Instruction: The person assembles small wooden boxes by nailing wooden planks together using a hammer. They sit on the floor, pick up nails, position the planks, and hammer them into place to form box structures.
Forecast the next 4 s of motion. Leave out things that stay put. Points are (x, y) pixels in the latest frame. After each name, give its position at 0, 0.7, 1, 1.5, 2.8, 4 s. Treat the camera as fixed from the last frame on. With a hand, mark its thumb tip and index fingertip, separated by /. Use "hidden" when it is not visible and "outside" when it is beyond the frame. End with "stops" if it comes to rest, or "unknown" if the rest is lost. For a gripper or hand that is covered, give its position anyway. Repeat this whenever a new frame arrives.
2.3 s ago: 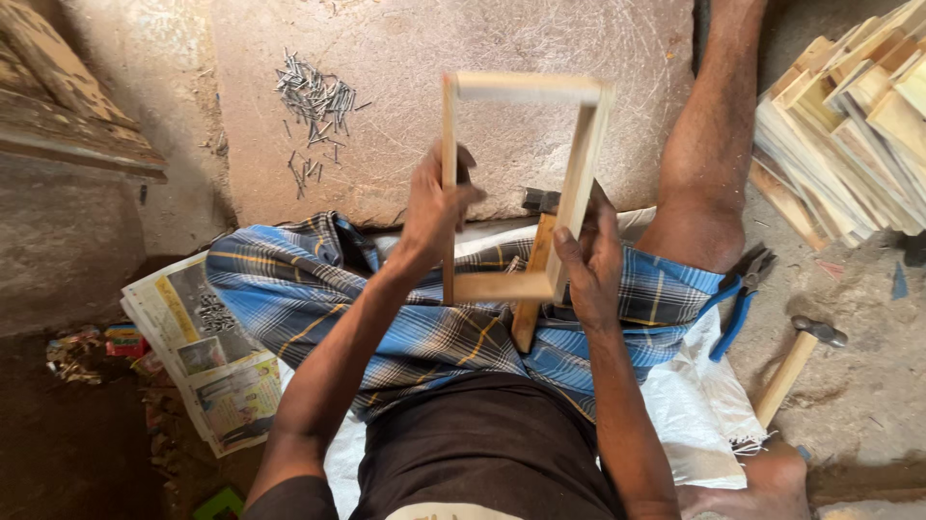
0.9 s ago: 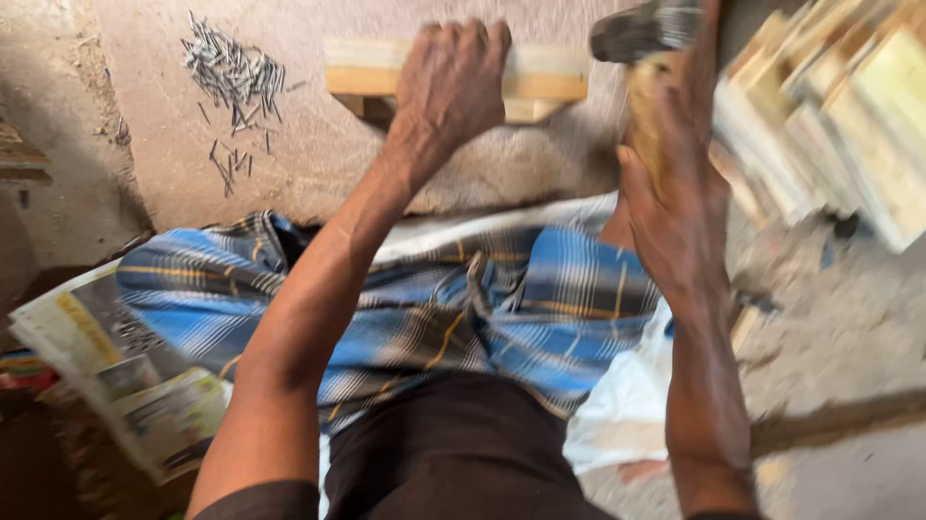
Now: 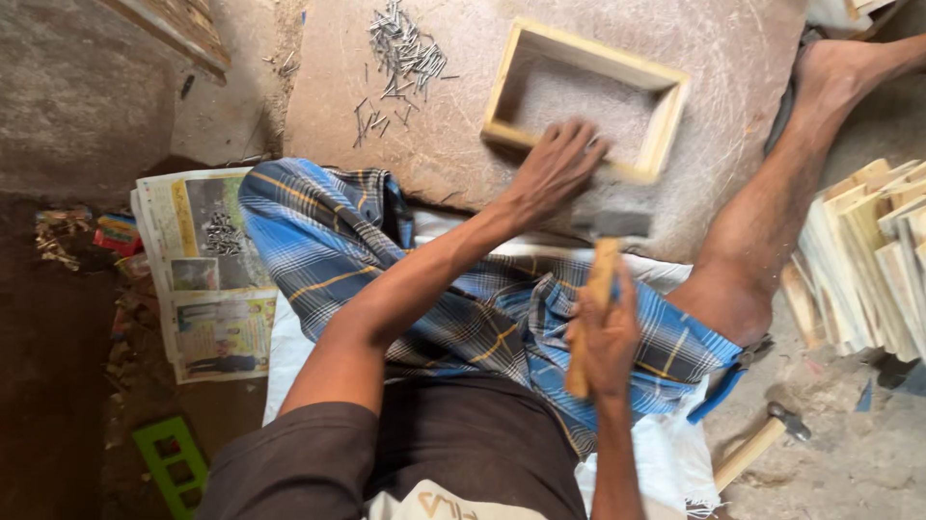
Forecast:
rectangular wooden box frame: (584, 101) (644, 131) (644, 131) (644, 131) (644, 131) (562, 171)
square-headed hammer with wooden handle: (602, 282) (566, 319) stops
set of three thin wooden planks: hidden hidden outside outside hidden (573, 132)
left hand: (588, 164)/(603, 139) (439, 109)/(462, 91) (437, 118)/(449, 103) (500, 162)/(512, 145) unknown
right hand: (578, 295)/(614, 257) (643, 322)/(665, 302) outside outside (604, 212)/(611, 199) (631, 197)/(642, 175)

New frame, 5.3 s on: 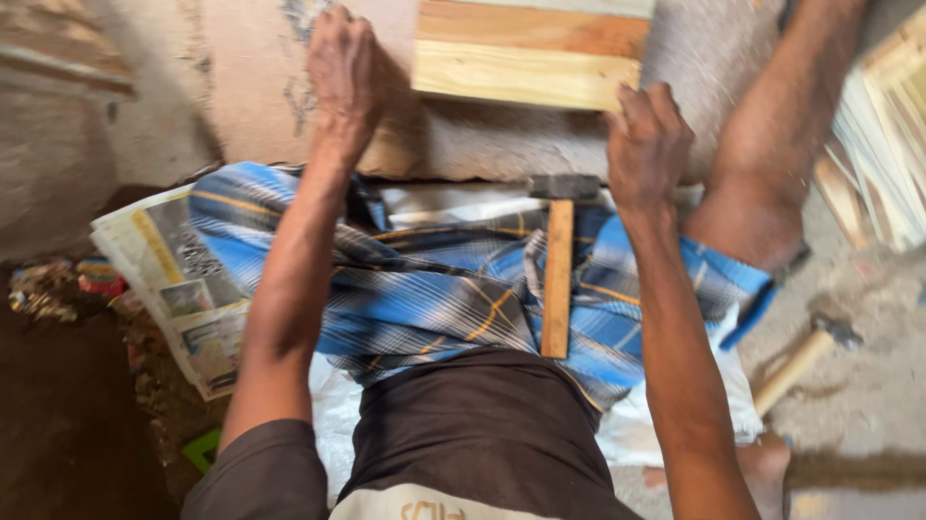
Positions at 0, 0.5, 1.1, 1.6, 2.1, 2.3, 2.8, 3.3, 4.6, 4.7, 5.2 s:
rectangular wooden box frame: (521, 104) hidden hidden hidden hidden hidden hidden hidden (525, 125) (511, 111) (499, 144)
square-headed hammer with wooden handle: (558, 260) (558, 260) (558, 260) (587, 253) (633, 149) (651, 166) (859, 306) (882, 286) (547, 256) stops
set of three thin wooden planks: (530, 36) (550, 51) (525, 70) (501, 73) (478, 77) (468, 78) (553, 73) (544, 62) (535, 50) (545, 34) (499, 54)
left hand: (360, 53)/(359, 42) (466, 36)/(470, 23) (580, 94)/(583, 84) unknown
right hand: (612, 119)/(621, 91) (620, 110)/(631, 86) (612, 147)/(656, 95) (566, 252)/(593, 207) (619, 178)/(654, 131) (623, 178)/(656, 130) (675, 230)/(721, 189) (799, 262)/(875, 271) (544, 128)/(542, 115) (536, 106)/(541, 84) (554, 115)/(561, 108)

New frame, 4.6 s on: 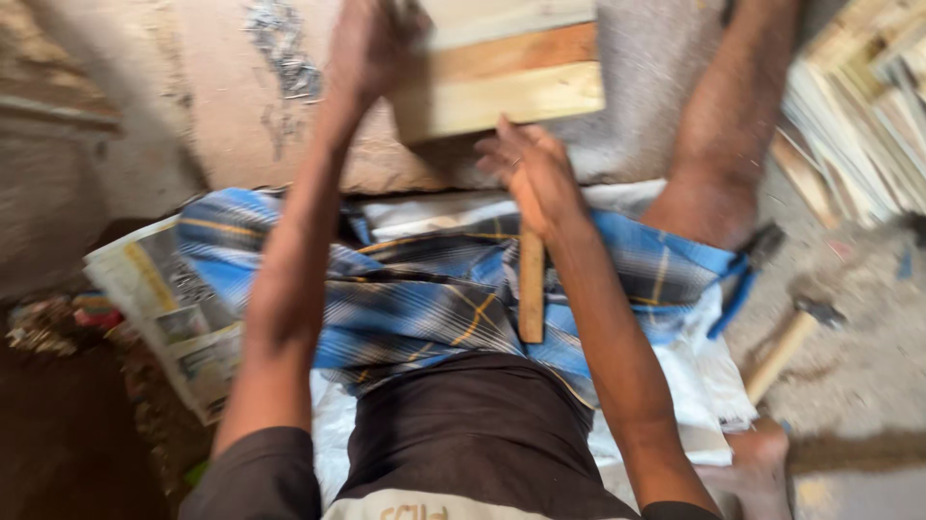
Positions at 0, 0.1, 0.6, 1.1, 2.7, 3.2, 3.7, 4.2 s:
rectangular wooden box frame: (492, 130) (479, 118) (471, 150) (455, 139) hidden hidden hidden hidden
square-headed hammer with wooden handle: (531, 267) (531, 267) (531, 267) (531, 267) (550, 228) (580, 183) (577, 141) (562, 105)
set of three thin wooden planks: (495, 61) (503, 46) (463, 67) (457, 76) hidden hidden hidden (476, 88)
left hand: (416, 34)/outside (410, 63)/(390, 30) (397, 153)/(386, 117) (300, 92)/(299, 99) unknown
right hand: (508, 130)/(508, 120) (499, 110)/(504, 91) (519, 119)/(525, 113) (511, 148)/(516, 140) (531, 240)/(554, 198) (552, 221)/(593, 170) (562, 188)/(584, 129) (558, 156)/(572, 96)

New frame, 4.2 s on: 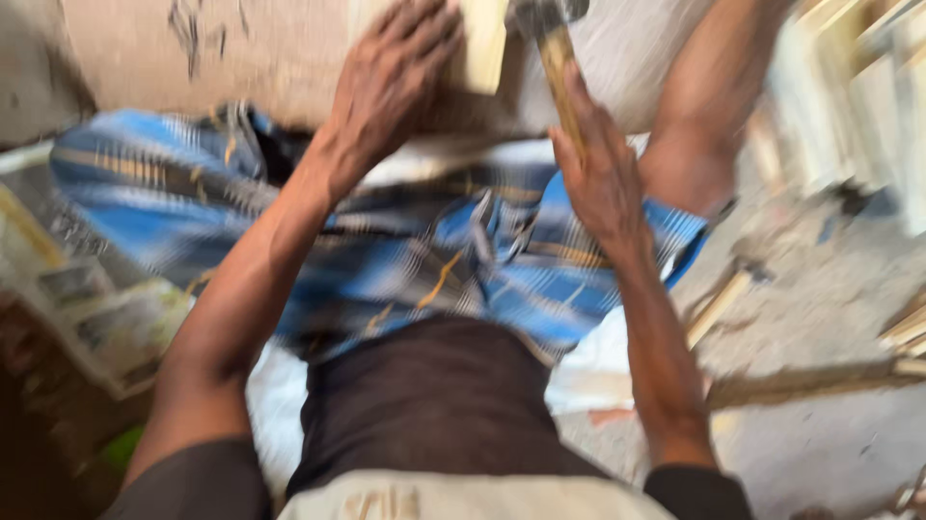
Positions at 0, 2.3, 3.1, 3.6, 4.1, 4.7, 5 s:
rectangular wooden box frame: hidden hidden outside outside outside (410, 26) (416, 28)
square-headed hammer with wooden handle: (560, 75) hidden (722, 39) (560, 148) (507, 199) stops
set of three thin wooden planks: (456, 40) hidden outside outside outside outside outside
left hand: (434, 75)/(454, 36) (471, 119)/(502, 63) outside outside outside (307, 2)/outside (318, 37)/outside
right hand: (552, 134)/(578, 68) (374, 183)/(382, 163) (655, 121)/(782, 72) (532, 185)/(585, 114) (533, 105)/(549, 73) (489, 58)/outside (509, 54)/outside

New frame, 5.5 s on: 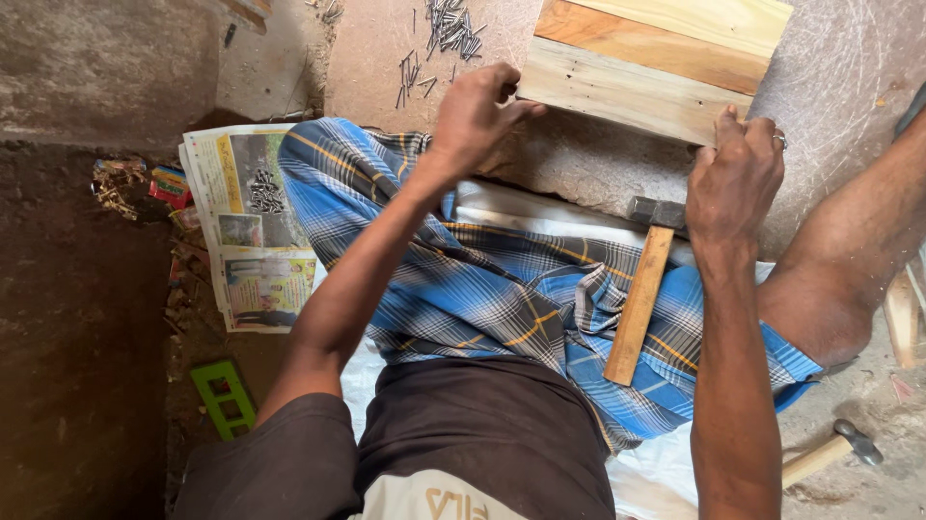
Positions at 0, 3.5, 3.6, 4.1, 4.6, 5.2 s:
square-headed hammer with wooden handle: (642, 289) (723, 249) (756, 232) (773, 207) outside (772, 212)
set of three thin wooden planks: (651, 51) hidden hidden hidden (655, 98) (670, 88)
right hand: (715, 150)/(728, 113) (694, 276)/(767, 242) (714, 265)/(812, 237) (714, 231)/(787, 200) (720, 265)/(787, 232) (698, 237)/(755, 195)

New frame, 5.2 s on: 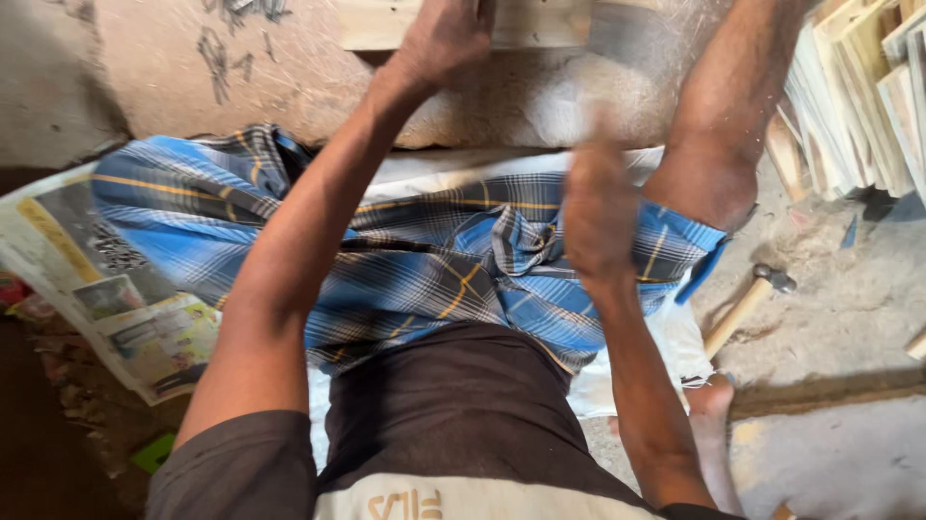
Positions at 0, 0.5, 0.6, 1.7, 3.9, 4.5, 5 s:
rectangular wooden box frame: hidden (455, 49) (463, 49) (444, 81) hidden hidden outside
square-headed hammer with wooden handle: (608, 116) (526, 227) (527, 237) (521, 195) (843, 251) (562, 215) (560, 198)
set of three thin wooden planks: (485, 20) outside outside (442, 64) hidden hidden outside
left hand: (481, 6)/(484, 10) outside outside unknown
right hand: (555, 163)/(585, 106) (506, 160)/(523, 120) (500, 144)/(516, 106) (508, 208)/(545, 161) (573, 166)/(600, 110) (541, 244)/(580, 192) (506, 93)/(569, 65)

